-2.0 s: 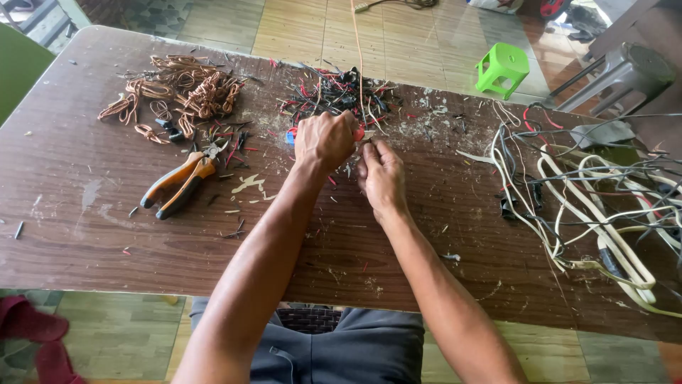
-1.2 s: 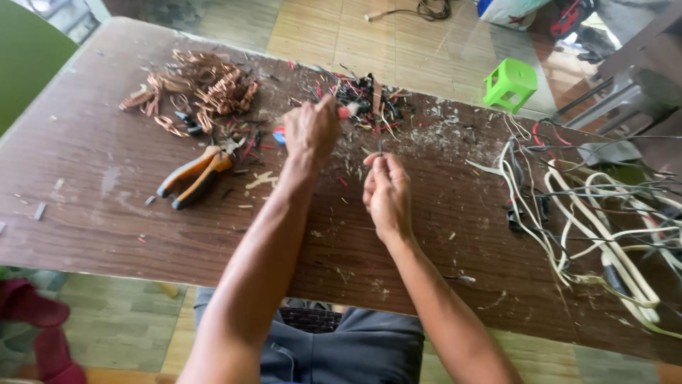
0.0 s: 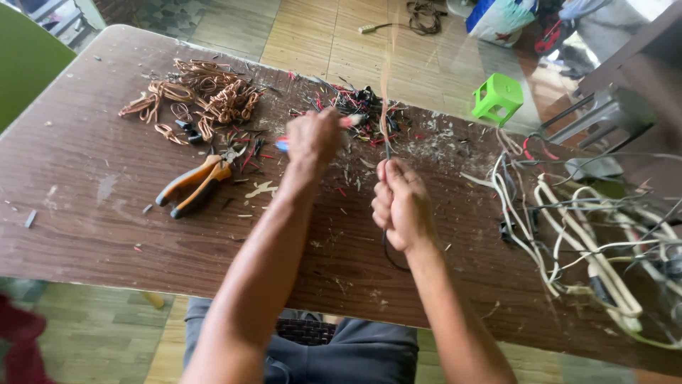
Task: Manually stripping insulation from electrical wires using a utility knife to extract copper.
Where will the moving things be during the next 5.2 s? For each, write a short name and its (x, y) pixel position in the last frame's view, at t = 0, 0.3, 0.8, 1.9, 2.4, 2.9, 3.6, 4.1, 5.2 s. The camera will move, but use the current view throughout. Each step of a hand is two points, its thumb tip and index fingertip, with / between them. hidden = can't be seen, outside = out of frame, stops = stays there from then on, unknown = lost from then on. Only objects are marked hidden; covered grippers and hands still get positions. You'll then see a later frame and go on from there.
red and blue utility knife: (344, 123) (356, 131) (378, 156) (357, 134) (363, 137) (373, 140) (369, 142) (363, 135) (375, 144)
partly stripped black copper wire: (387, 147) (393, 148) (390, 149) (413, 123) (402, 133) (387, 143) stops
left hand: (331, 128)/(332, 127) (355, 133)/(355, 133) (380, 157)/(379, 152) (356, 135)/(364, 125) (361, 138)/(365, 134) (366, 146)/(369, 141) (360, 138)/(362, 138) (359, 137)/(362, 135) (365, 142)/(365, 141)
right hand: (392, 158)/(382, 176) (394, 163)/(384, 170) (396, 168)/(395, 175) (417, 138)/(405, 130) (405, 145)/(390, 142) (383, 147)/(380, 155) (387, 150)/(384, 159) (390, 154)/(384, 161) (389, 157)/(383, 165)

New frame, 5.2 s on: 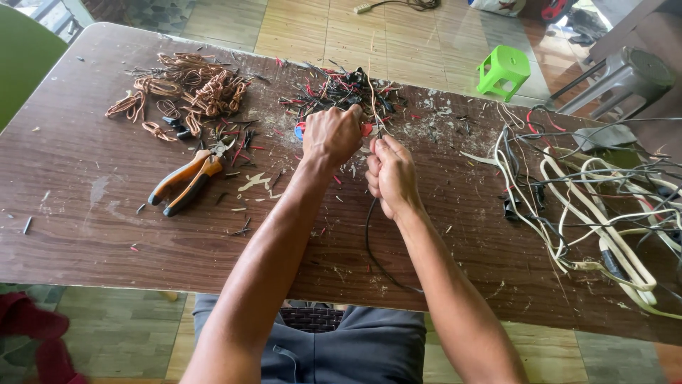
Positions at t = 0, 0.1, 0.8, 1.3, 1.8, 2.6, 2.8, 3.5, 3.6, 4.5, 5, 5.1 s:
red and blue utility knife: (365, 129) (365, 128) (362, 126) (338, 109) (352, 123) (346, 115) (326, 96) (354, 127) (357, 131) (361, 141) stops
partly stripped black copper wire: (379, 130) (379, 130) (379, 130) (389, 129) (377, 125) (371, 128) (356, 132) (378, 136) (376, 137) (377, 131) (372, 130) (371, 129)
left hand: (355, 127)/(355, 127) (356, 124)/(354, 127) (356, 120)/(356, 122) (332, 114)/(333, 115) (351, 129)/(353, 127) (334, 118)/(336, 121) (321, 108)/(322, 110) (349, 133)/(353, 130) (347, 138)/(352, 135) (349, 146)/(354, 147) (351, 137)/(354, 142) (351, 133)/(354, 140)
right hand: (379, 141)/(374, 150) (381, 142)/(375, 150) (382, 142)/(371, 150) (389, 142)/(376, 145) (376, 137)/(362, 145) (372, 145)/(358, 159) (355, 157)/(344, 167) (371, 153)/(364, 158) (368, 155)/(363, 158) (374, 148)/(361, 163) stops

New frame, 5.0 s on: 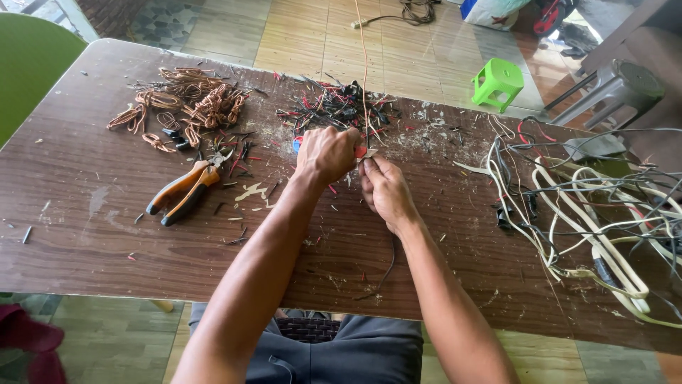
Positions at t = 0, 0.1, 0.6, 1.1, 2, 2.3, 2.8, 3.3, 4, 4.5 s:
red and blue utility knife: (359, 151) (360, 149) (358, 145) (356, 144) (369, 152) (368, 151) (362, 144) (338, 128) (362, 147) (363, 145)
left hand: (349, 148)/(351, 152) (348, 143)/(351, 150) (350, 138)/(349, 149) (346, 135)/(343, 143) (362, 156)/(365, 149) (362, 148)/(362, 149) (352, 135)/(350, 142) (332, 132)/(335, 130) (357, 145)/(358, 143) (355, 144)/(358, 143)

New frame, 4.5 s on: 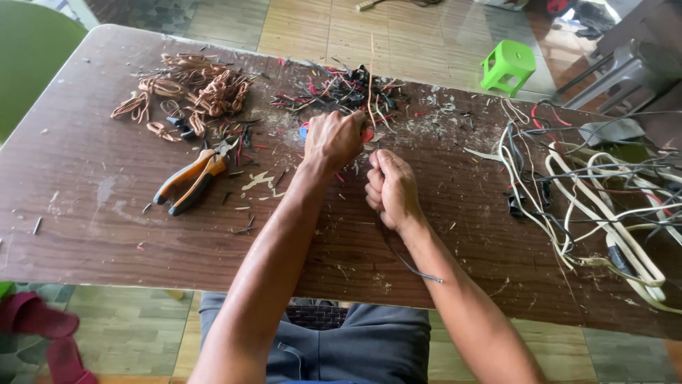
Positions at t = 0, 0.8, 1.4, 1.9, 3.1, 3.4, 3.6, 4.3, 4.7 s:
red and blue utility knife: (367, 134) (335, 108) (359, 124) (357, 122) (370, 139) (366, 135) (322, 101) (373, 141) (365, 130)
partly stripped black copper wire: (377, 142) (437, 114) (404, 117) (372, 135) (378, 136) (380, 137) stops
left hand: (358, 133)/(361, 132) (332, 113)/(334, 112) (354, 130)/(357, 127) (358, 129)/(357, 130) (362, 135)/(361, 137) (355, 130)/(353, 131) (318, 101)/(313, 105) (372, 142)/(370, 139) (359, 127)/(362, 125)
right hand: (381, 150)/(374, 165) (439, 133)/(432, 155) (415, 134)/(400, 144) (382, 143)/(368, 154) (379, 150)/(380, 157) (380, 148)/(380, 157) (386, 152)/(382, 165) (392, 148)/(397, 166) (391, 150)/(397, 167)

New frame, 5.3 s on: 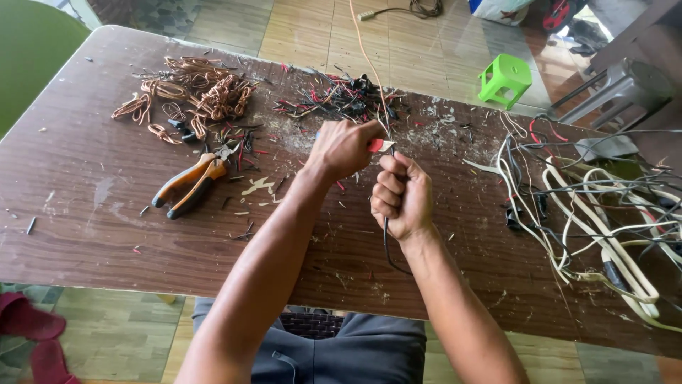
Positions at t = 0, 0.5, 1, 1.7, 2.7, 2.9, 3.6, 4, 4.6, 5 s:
red and blue utility knife: (375, 145) (374, 140) (345, 108) (372, 135) (355, 118) (357, 122) (374, 146) stops
partly stripped black copper wire: (391, 146) (384, 149) (383, 149) (384, 127) (369, 142) (379, 137) stops
left hand: (367, 144)/(377, 138) (369, 144)/(373, 135) (337, 115)/(341, 114) (383, 144)/(378, 150) (363, 127)/(359, 135) (365, 130)/(360, 139) (364, 150)/(362, 148) (365, 143)/(362, 145) (369, 153)/(370, 154) (370, 141)/(366, 145)
right hand: (400, 155)/(403, 175) (392, 157)/(396, 176) (390, 160)/(398, 184) (382, 153)/(377, 170) (375, 156)/(359, 174) (388, 151)/(371, 161) stops

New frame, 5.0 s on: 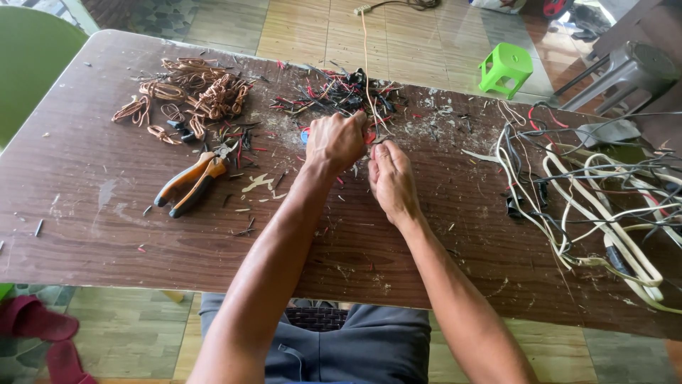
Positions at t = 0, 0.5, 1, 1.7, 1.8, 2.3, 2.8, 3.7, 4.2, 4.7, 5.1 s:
left hand: (363, 135)/(359, 139) (360, 133)/(359, 133) (365, 140)/(363, 133) (359, 127)/(357, 131) (358, 125)/(358, 129) (356, 124)/(355, 127) (361, 129)/(359, 133) (356, 134)/(359, 136) (355, 119)/(353, 128) (359, 141)/(364, 138) (363, 147)/(372, 142)

